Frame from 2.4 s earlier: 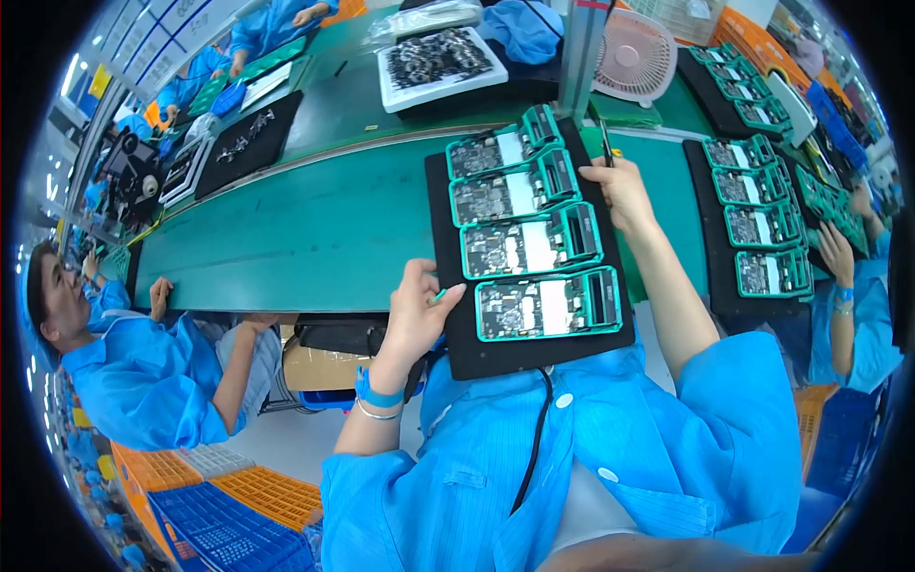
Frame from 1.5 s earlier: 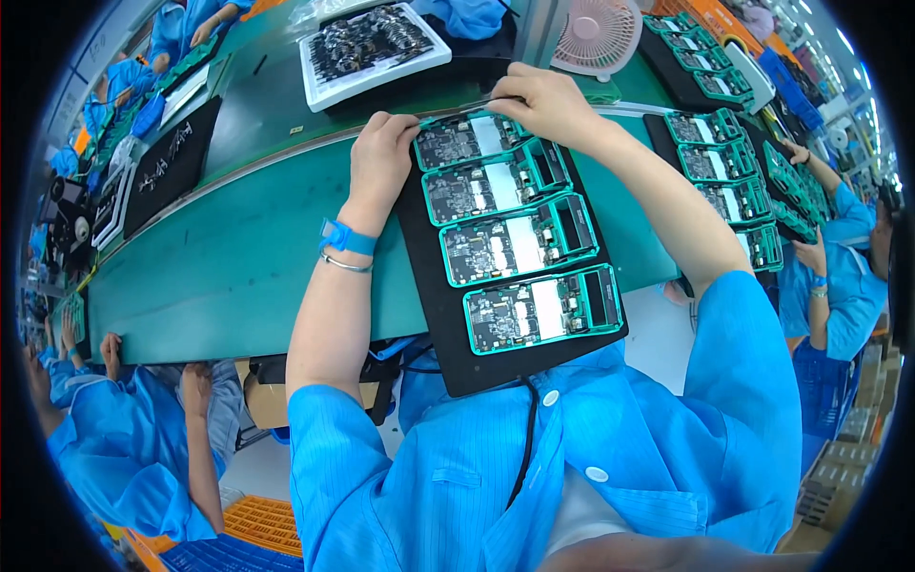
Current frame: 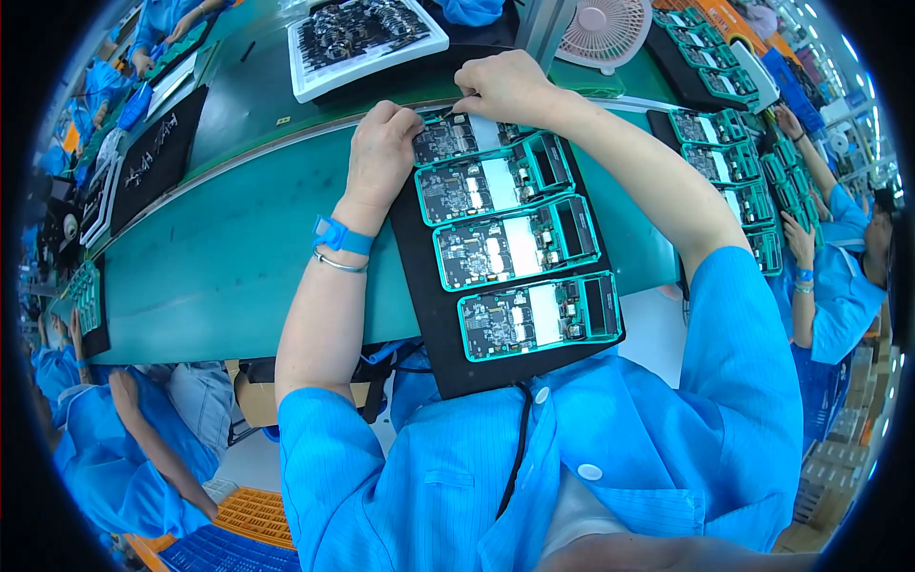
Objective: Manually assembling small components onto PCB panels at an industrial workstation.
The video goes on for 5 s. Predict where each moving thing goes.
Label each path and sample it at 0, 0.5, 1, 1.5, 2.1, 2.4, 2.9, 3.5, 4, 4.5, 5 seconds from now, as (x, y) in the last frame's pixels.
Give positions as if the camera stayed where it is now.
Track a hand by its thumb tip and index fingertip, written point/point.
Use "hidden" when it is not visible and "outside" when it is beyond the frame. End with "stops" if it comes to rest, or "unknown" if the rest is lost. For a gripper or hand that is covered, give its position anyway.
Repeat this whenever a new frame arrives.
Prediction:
black metal tweezers: (455, 109) (454, 111) (480, 130) (470, 151) (466, 154) (468, 154) (467, 156) (490, 204) (483, 212) stops
small teal pry tool: (426, 120) (430, 122) (430, 156) (441, 169) (440, 170) (443, 169) (442, 173) (454, 221) (458, 229) stops
left hand: (417, 126)/(415, 126) (414, 128)/(416, 124) (417, 159)/(417, 153) (423, 176)/(425, 174) (419, 179)/(425, 176) (420, 179)/(427, 174) (421, 181)/(428, 178) (435, 230)/(435, 226) (432, 240)/(444, 235) stops
right hand: (460, 109)/(477, 96) (460, 110)/(478, 97) (479, 132)/(501, 116) (474, 156)/(496, 139) (470, 157)/(490, 140) (471, 158)/(489, 140) (470, 158)/(489, 142) (495, 206)/(516, 187) (492, 214)/(510, 196) stops

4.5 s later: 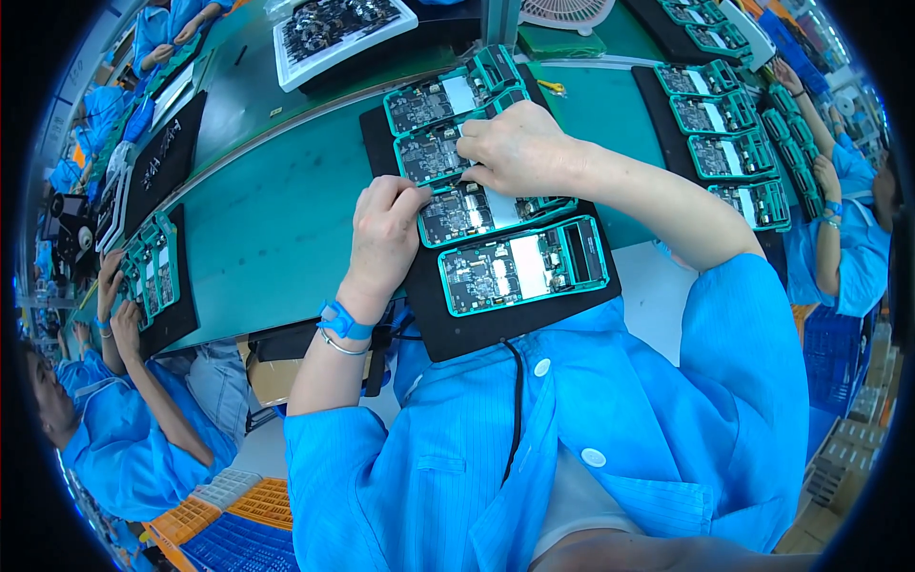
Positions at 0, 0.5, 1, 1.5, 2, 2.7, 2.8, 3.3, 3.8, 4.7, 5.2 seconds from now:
black tray with four teal PCB housings: (483, 209) (483, 209) (483, 209) (483, 209) (483, 209) (483, 209) (483, 209) (483, 209) (483, 209) (512, 206) (577, 166)
black metal tweezers: (462, 176) (462, 176) (458, 174) (477, 182) (488, 238) (483, 241) (484, 241) (485, 239) (494, 232) (619, 142) (664, 160)
small teal pry tool: (439, 190) (439, 191) (438, 190) (441, 212) (463, 252) (463, 253) (463, 253) (466, 252) (457, 257) (381, 250) (436, 192)
left hand: (416, 205)/(425, 197) (417, 207)/(426, 198) (414, 202)/(424, 197) (422, 221)/(426, 216) (437, 264)/(449, 255) (437, 270)/(450, 257) unknown
right hand: (470, 177)/(482, 157) (470, 178)/(483, 158) (468, 176)/(478, 157) (480, 188)/(497, 168) (502, 238)/(516, 218) (505, 240)/(509, 225) (507, 238)/(510, 225) (498, 242)/(512, 223) (504, 229)/(523, 209) (592, 176)/(607, 178) (655, 156)/(666, 157)

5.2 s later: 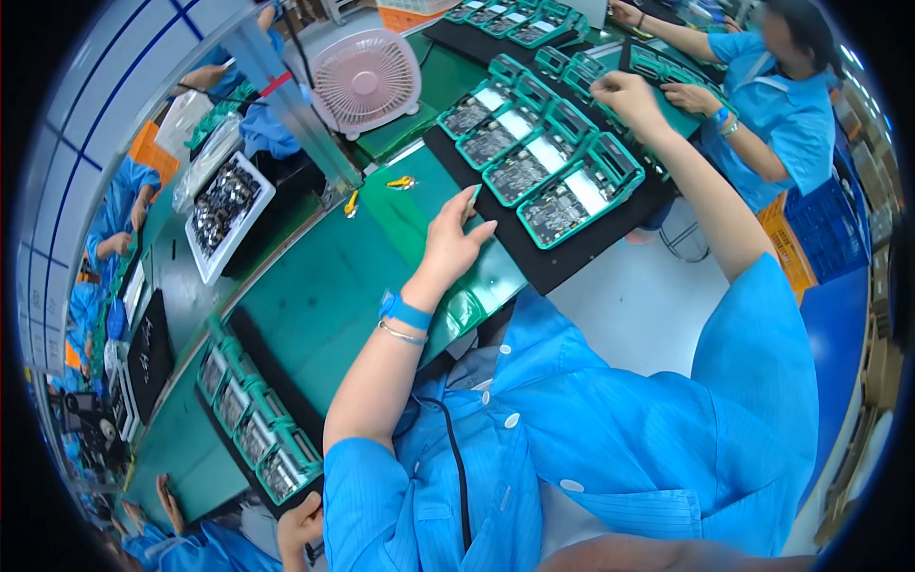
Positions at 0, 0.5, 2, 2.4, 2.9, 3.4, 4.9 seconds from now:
black tray with four teal PCB housings: (259, 420) (259, 420) (264, 403) (274, 397) stops
black metal tweezers: (596, 94) (395, 182) (313, 278) (235, 267) (224, 294) stops
small teal pry tool: (473, 199) hidden (263, 455) (208, 320) (219, 319) stops
left hand: (493, 231)/(474, 191) (549, 319)/(542, 285) (267, 456)/(252, 443) (207, 333)/(204, 321) (216, 327)/(214, 323) stops
right hand: (591, 95)/(596, 93) (387, 208)/(398, 221) (317, 299)/(324, 295) (230, 273)/(245, 259) (224, 289)/(225, 275) (232, 292)/(233, 279) (233, 294)/(232, 282)

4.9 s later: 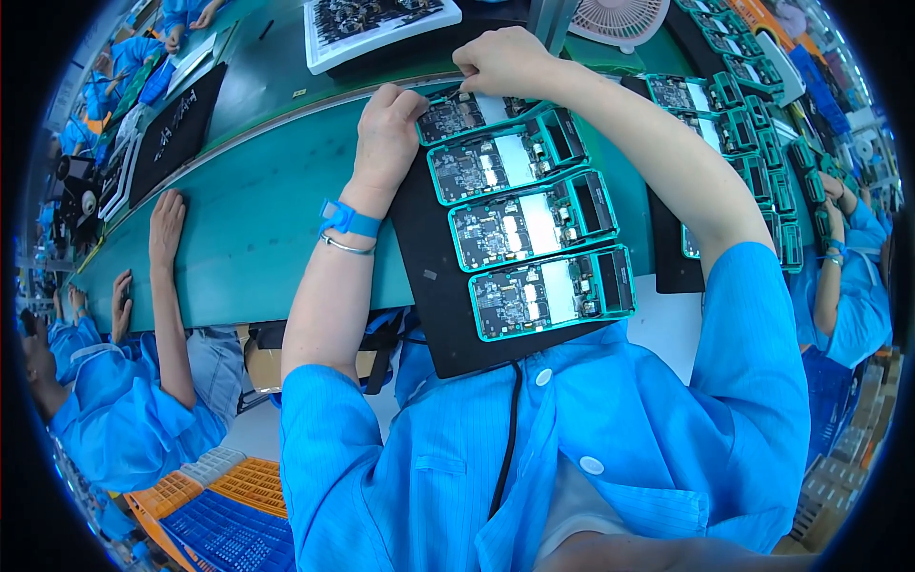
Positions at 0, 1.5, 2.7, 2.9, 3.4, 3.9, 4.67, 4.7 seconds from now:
black metal tweezers: (455, 87) (473, 134) (476, 134) (477, 134) (504, 182) (507, 190) stops
small teal pry tool: (435, 100) (452, 146) (452, 149) (454, 151) (467, 195) (475, 204) stops
left hand: (416, 107)/(422, 102) (435, 156)/(436, 151) (431, 162)/(441, 155) (431, 162)/(441, 156) (447, 208)/(450, 201) (447, 220)/(460, 210) stops
right hand: (471, 87)/(479, 76) (489, 129)/(507, 116) (487, 136)/(504, 123) (488, 136)/(505, 123) (512, 178)/(533, 162) (516, 191)/(534, 176) stops

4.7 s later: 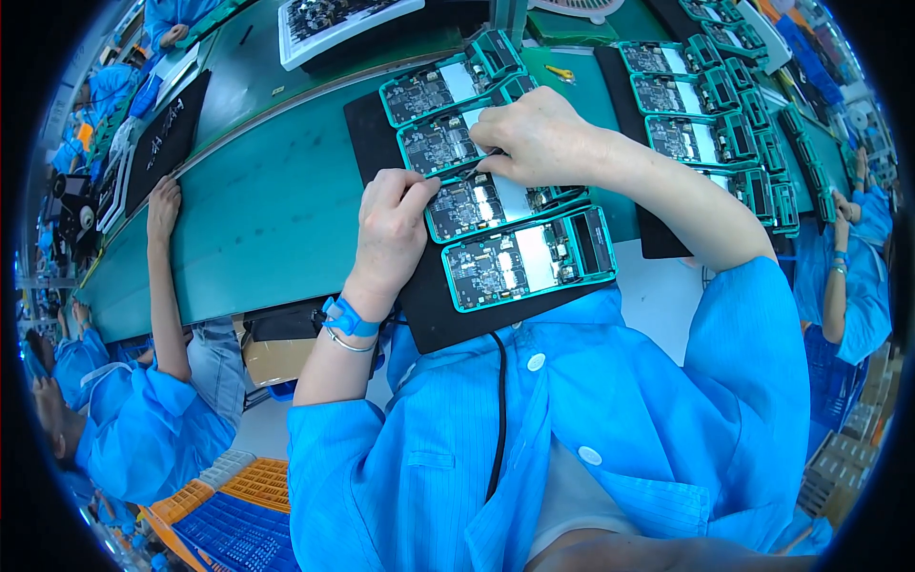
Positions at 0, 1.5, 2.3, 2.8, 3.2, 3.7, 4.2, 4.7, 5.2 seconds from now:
black metal tweezers: (476, 164) (468, 168) (470, 167) (472, 167) (493, 174) (497, 224) (492, 228) stops
small teal pry tool: (448, 180) (448, 183) (447, 182) (449, 185) (453, 213) (465, 236) (467, 242) stops
left hand: (422, 200)/(434, 186) (424, 201)/(436, 188) (423, 201)/(434, 188) (421, 201)/(434, 191) (427, 223)/(439, 215) (435, 253)/(448, 240) (438, 258)/(454, 244) (441, 262)/(455, 247) (443, 262)/(459, 250)
right hand: (486, 165)/(502, 148) (478, 167)/(487, 149) (482, 167)/(495, 150) (482, 167)/(493, 149) (495, 182)/(514, 162) (507, 223)/(527, 205) (504, 227)/(515, 206) stops

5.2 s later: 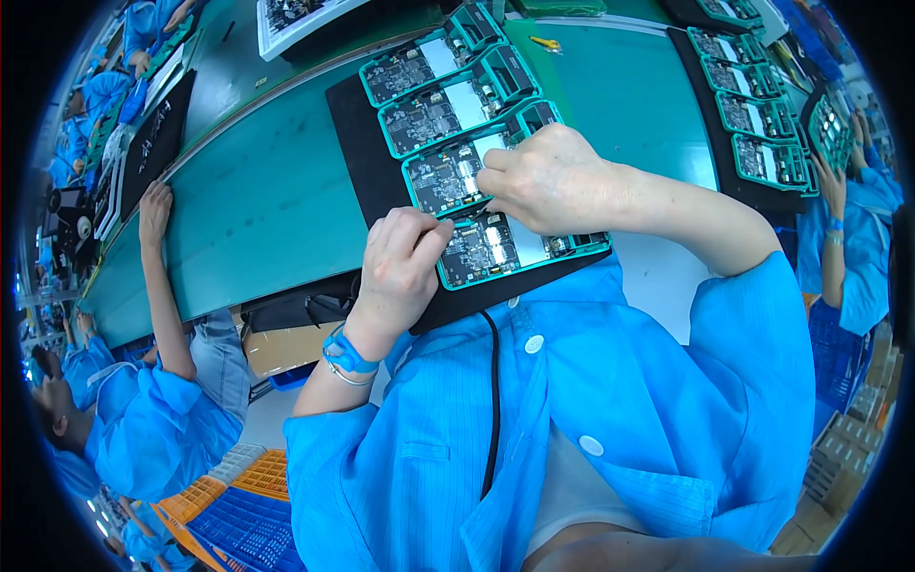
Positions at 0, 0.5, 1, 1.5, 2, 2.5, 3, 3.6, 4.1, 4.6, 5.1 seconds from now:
black tray with four teal PCB housings: (469, 174) (469, 174) (469, 174) (469, 174) (469, 174) (462, 169) (491, 164) (537, 150) (485, 166) stops
black metal tweezers: (480, 207) (480, 209) (475, 207) (475, 206) (488, 190) (556, 103) (590, 112) hidden hidden (244, 142) (257, 124)
small teal pry tool: (459, 223) (460, 220) (459, 220) (459, 223) (455, 227) (335, 218) (348, 194) (322, 183) (282, 126) (254, 132) hidden
left hand: (432, 243)/(448, 230) (432, 239)/(444, 224) (432, 239)/(444, 224) (434, 241)/(445, 228) (420, 239)/(434, 229) (356, 222)/(345, 189) (375, 210)/(371, 176) (321, 207)/(328, 189) (280, 150)/(275, 132) (275, 154)/(272, 135) (269, 154)/(269, 145)
right hand: (498, 205)/(506, 187) (500, 205)/(505, 190) (498, 197)/(507, 189) (491, 200)/(503, 190) (506, 182)/(517, 164) (548, 139)/(548, 123) (570, 129)/(569, 127) (647, 104)/(658, 99) unknown

